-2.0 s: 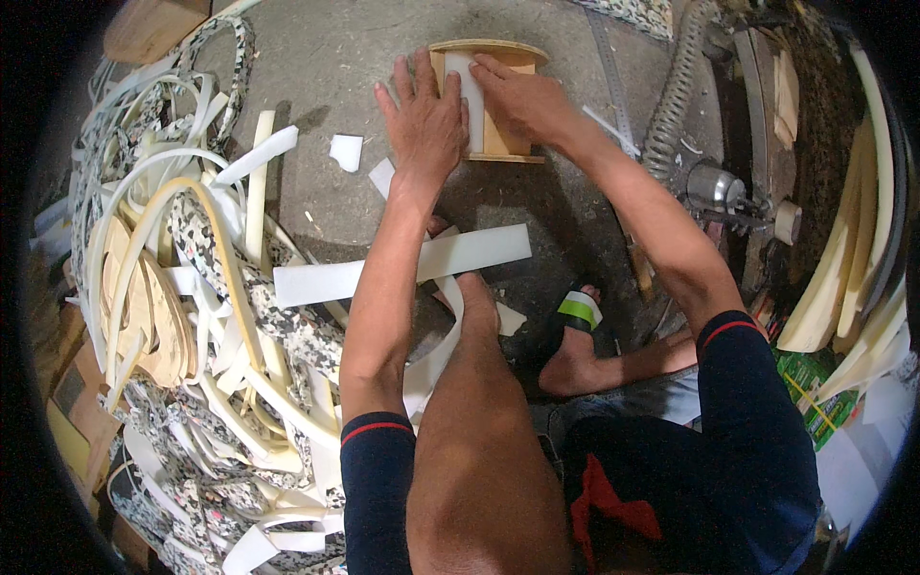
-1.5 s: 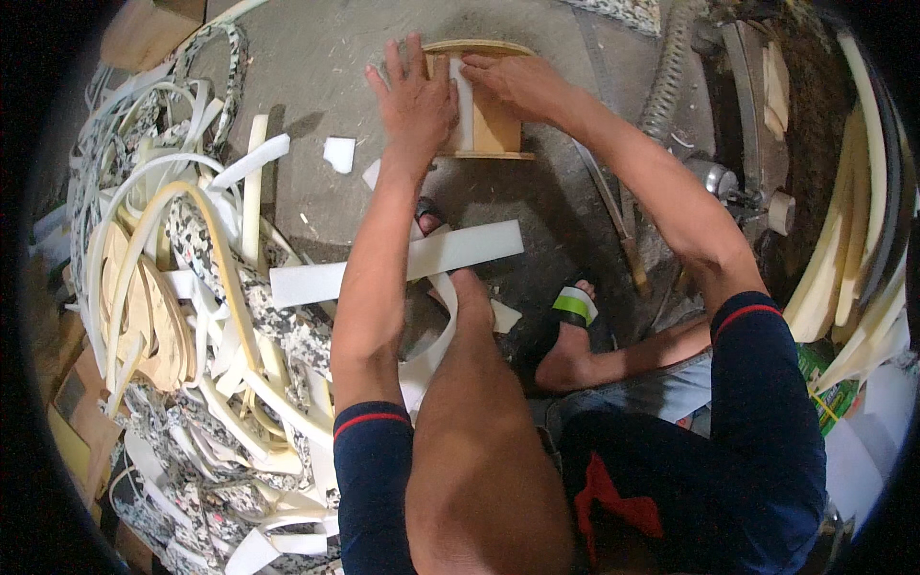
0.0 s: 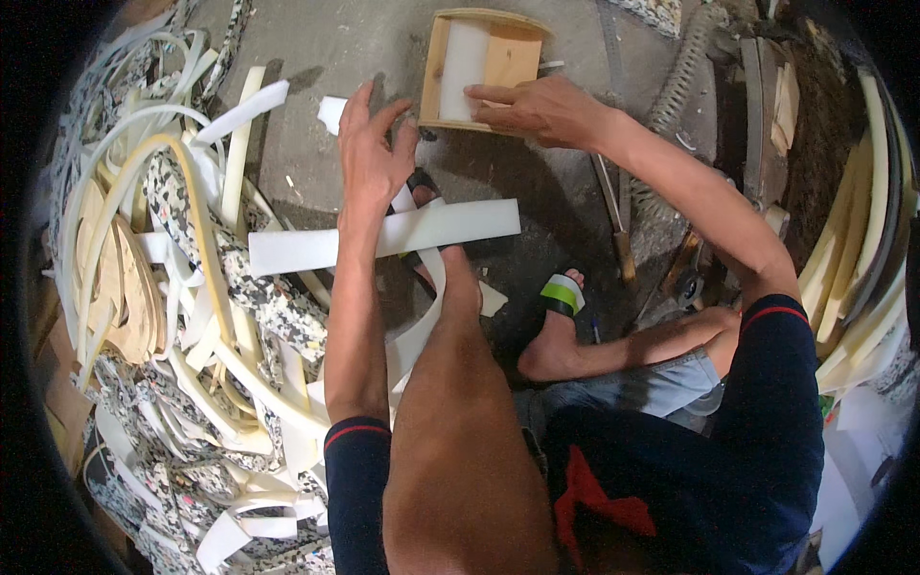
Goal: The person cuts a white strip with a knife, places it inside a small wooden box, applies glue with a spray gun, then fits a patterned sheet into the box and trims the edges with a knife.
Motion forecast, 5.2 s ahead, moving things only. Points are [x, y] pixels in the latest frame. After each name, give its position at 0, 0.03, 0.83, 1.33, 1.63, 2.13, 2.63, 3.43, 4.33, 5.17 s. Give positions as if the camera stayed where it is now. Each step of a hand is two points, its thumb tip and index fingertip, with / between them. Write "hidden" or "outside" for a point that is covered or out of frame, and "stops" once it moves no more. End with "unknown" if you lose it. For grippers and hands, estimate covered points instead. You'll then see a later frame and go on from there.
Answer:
small wooden box: [484, 69] [483, 70] [484, 68] [484, 73] [484, 72] [483, 68] [483, 74] [478, 76] [456, 52] [466, 77]
left hand: [408, 125]/[403, 101] [408, 125]/[403, 101] [411, 122]/[407, 99] [407, 125]/[403, 102] [410, 129]/[405, 106] [410, 135]/[405, 112] [419, 125]/[403, 104] [465, 128]/[461, 126] [400, 115]/[460, 124] [363, 62]/[402, 90]
right hand: [518, 127]/[482, 114] [517, 127]/[481, 113] [503, 118]/[479, 99] [506, 67]/[488, 45] [501, 59]/[490, 43] [521, 115]/[478, 115] [509, 88]/[462, 65] [524, 28]/[529, 24] [553, 79]/[549, 104] [532, 114]/[542, 112]

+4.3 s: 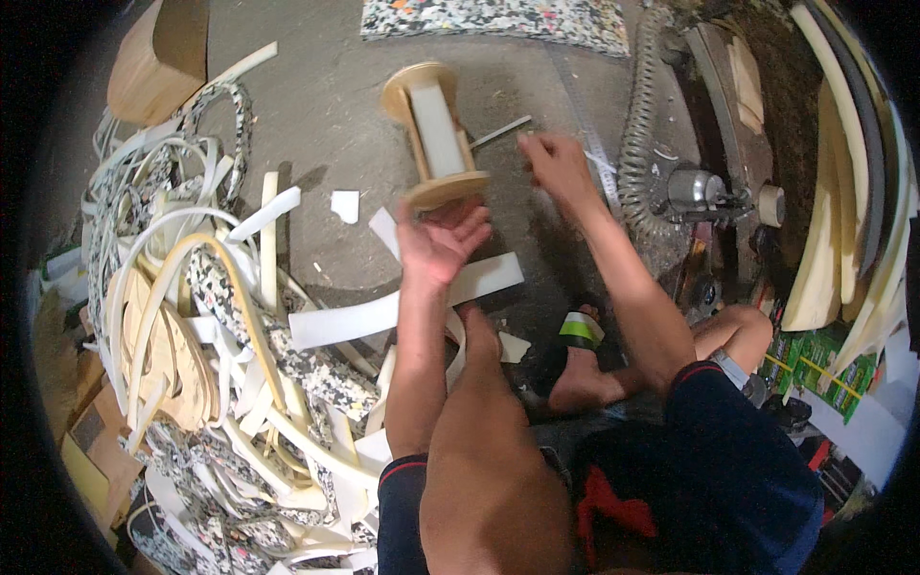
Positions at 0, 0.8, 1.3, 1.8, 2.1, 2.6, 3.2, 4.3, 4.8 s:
small wooden box: [434, 132] [447, 154] [466, 156] [430, 109] [353, 78] [354, 66] [345, 82] [346, 95] [342, 94]
metal glue spray gun: [703, 194] [703, 194] [703, 194] [699, 194] [698, 187] [497, 146] [397, 164] [470, 119] [465, 142]
thin white foam offcut: [502, 131] [519, 114] [528, 112] [467, 32] outside outside hidden [355, 10] [346, 5]
left hand: [399, 198]/[454, 195] [359, 157]/[399, 174] [406, 158]/[418, 173] [375, 148]/[388, 146] [305, 134]/[319, 124] [297, 126]/[313, 118] [297, 136]/[313, 127] [310, 152]/[311, 143] [309, 150]/[305, 148]
right hand: [519, 138]/[523, 160] [507, 175]/[516, 171] [559, 203]/[556, 184] [690, 211]/[707, 215] [709, 189]/[721, 208] [519, 169]/[512, 150] [417, 178]/[429, 155] [457, 115]/[480, 120] [463, 149]/[482, 136]

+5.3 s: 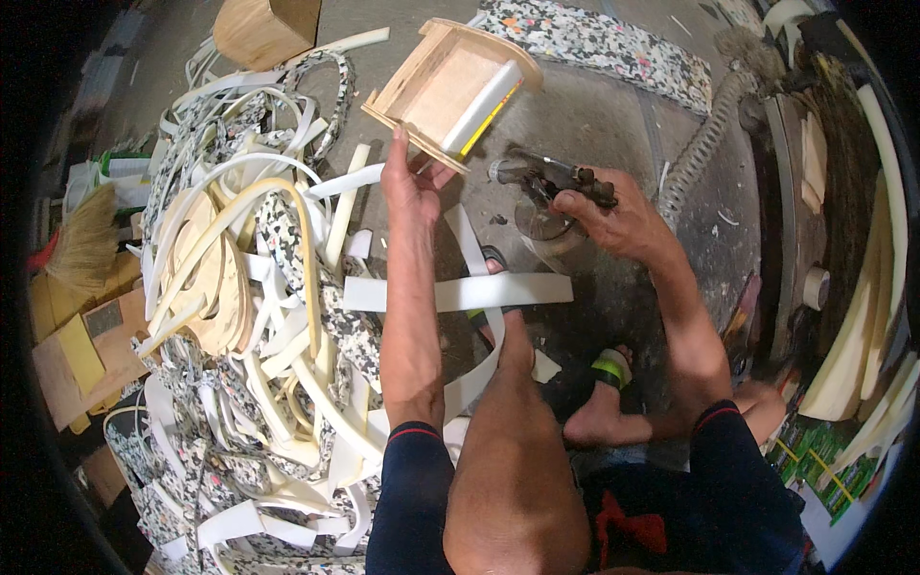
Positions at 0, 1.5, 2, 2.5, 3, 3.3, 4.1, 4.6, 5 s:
small wooden box: [450, 92] [483, 119] [484, 118] [472, 109] [494, 123] [493, 137] [465, 113] [467, 110] [460, 108]
metal glue spray gun: [546, 191] [563, 187] [589, 172] [593, 178] [559, 200] [572, 183] [586, 207] [619, 187] [615, 210]
thin white foam offcut: [477, 19] [528, 95] [531, 96] [533, 101] [579, 115] [588, 121] [544, 96] [547, 81] [545, 73]
left hand: [398, 129]/[414, 130] [418, 156]/[472, 181] [484, 195]/[412, 170] [476, 159]/[408, 138] [455, 153]/[433, 149] [461, 162]/[439, 152] [444, 153]/[403, 141] [424, 156]/[409, 146] [407, 158]/[404, 145]
right hand: [551, 197]/[563, 202] [561, 184]/[570, 195] [587, 155]/[591, 168] [590, 163]/[593, 184] [556, 186]/[566, 202] [573, 172]/[580, 187] [590, 199]/[596, 205] [640, 211]/[643, 190] [622, 270]/[647, 221]

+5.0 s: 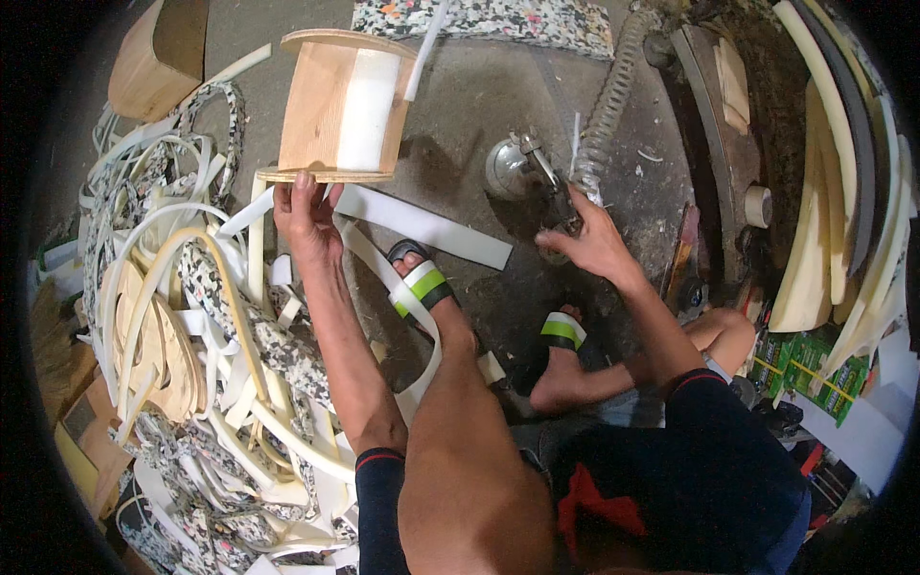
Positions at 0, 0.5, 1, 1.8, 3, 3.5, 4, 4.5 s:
small wooden box: [342, 108] [380, 102] [357, 106] [346, 96] [361, 108] [368, 110] [382, 103] [393, 107]
metal glue spray gun: [523, 172] [527, 176] [527, 176] [497, 193] [501, 151] [511, 149] [507, 160] [504, 167]
thin white foam offcut: [425, 50] [476, 53] [703, 96] [665, 115] stops
left hand: [298, 174]/[295, 160] [322, 173]/[314, 151] [312, 174]/[317, 163] [291, 163]/[294, 144] [317, 167]/[302, 155] [328, 168]/[312, 159] [344, 160]/[323, 149] [362, 160]/[330, 148]
right hand: [544, 232]/[561, 177] [472, 32]/[478, 51] [693, 138]/[696, 128] [506, 200]/[499, 170] [495, 159]/[505, 149] [511, 153]/[518, 137] [511, 161]/[519, 156] [515, 175]/[520, 172]

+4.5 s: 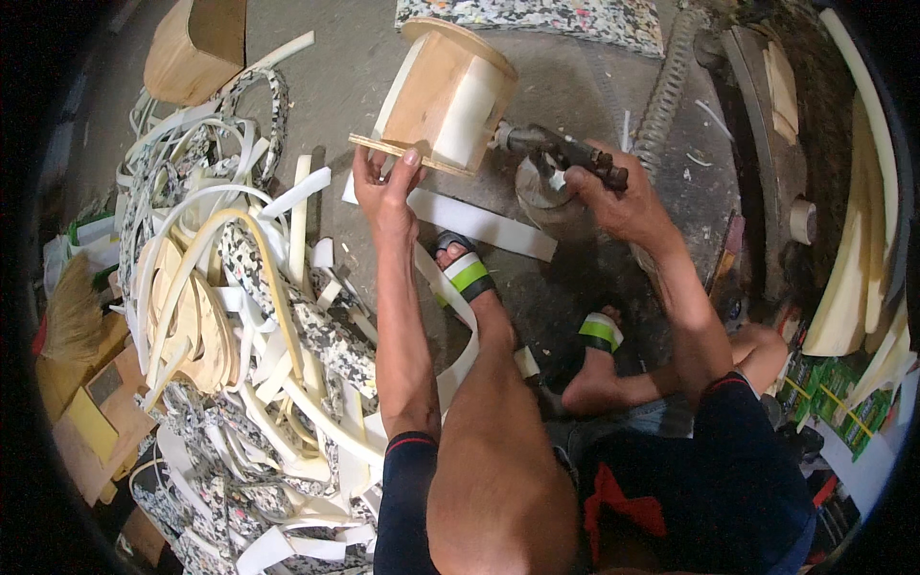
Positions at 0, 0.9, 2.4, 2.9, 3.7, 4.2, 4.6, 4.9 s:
small wooden box: [440, 98] [454, 116] [483, 136] [483, 136] [468, 136] [478, 116] [521, 123] [521, 125]
metal glue spray gun: [552, 165] [740, 190] [698, 192] stops
speckled patterned foam sheet: [535, 17] [535, 17] outside outside [736, 107] [684, 135] [717, 168] [697, 134]
long wide white foam strip: [467, 220] [467, 220] [341, 288] [296, 332] stops
left hand: [408, 150]/[376, 136] [419, 162]/[404, 159] [315, 355]/[311, 350] [433, 219]/[449, 224] [427, 177]/[466, 162] [410, 161]/[463, 148] [471, 143]/[466, 137] [444, 132]/[466, 142]
right hand: [563, 174]/[568, 171] [751, 206]/[756, 197] [564, 16]/[562, 30] [610, 8]/[602, 18] [767, 151]/[758, 137] [739, 189]/[720, 155] [724, 170]/[654, 147] [694, 158]/[623, 141]

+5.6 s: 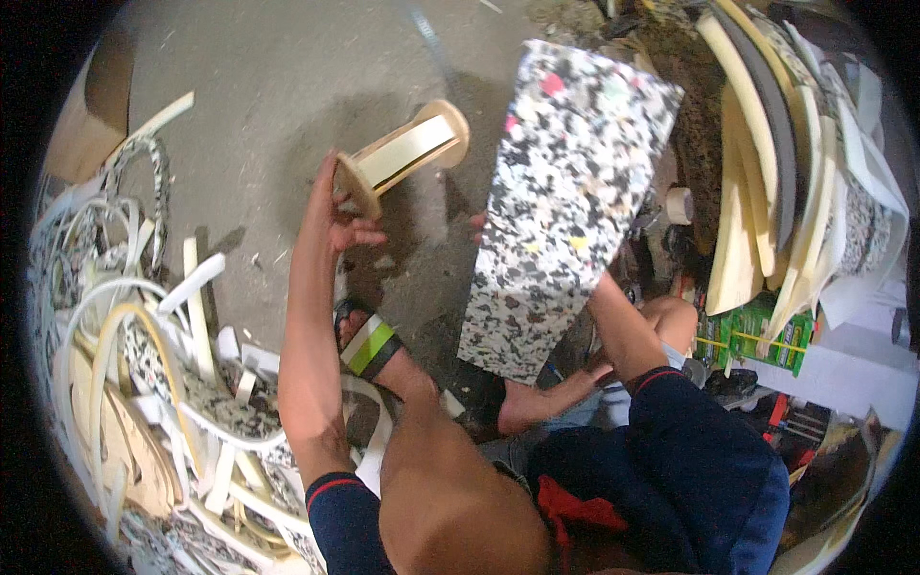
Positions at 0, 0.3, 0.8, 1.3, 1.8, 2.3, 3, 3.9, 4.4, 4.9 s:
small wooden box: [404, 155] [349, 176] [316, 194] [306, 198] [307, 182] [305, 179] [302, 184] [311, 178] stops
speckled patterned foam sheet: [563, 201] [456, 214] [430, 207] [457, 241] [432, 263] [426, 262] [407, 231] [399, 225] [401, 226] [387, 232]
left hand: [328, 153]/[349, 188] [327, 193]/[324, 190] [306, 229]/[273, 209] [310, 238]/[300, 225] [318, 243]/[304, 229] [320, 243]/[304, 227] [331, 244]/[315, 230] [347, 244]/[325, 236] [347, 245]/[327, 237] [341, 238]/[307, 219]
right hand: [541, 203]/[500, 212] [531, 238]/[489, 200] [472, 209]/[481, 162] [490, 197]/[485, 158] [449, 213]/[443, 181] [436, 213]/[433, 179] [432, 201]/[428, 163] [386, 148]/[388, 129] [363, 147]/[367, 138] [361, 154]/[362, 145]

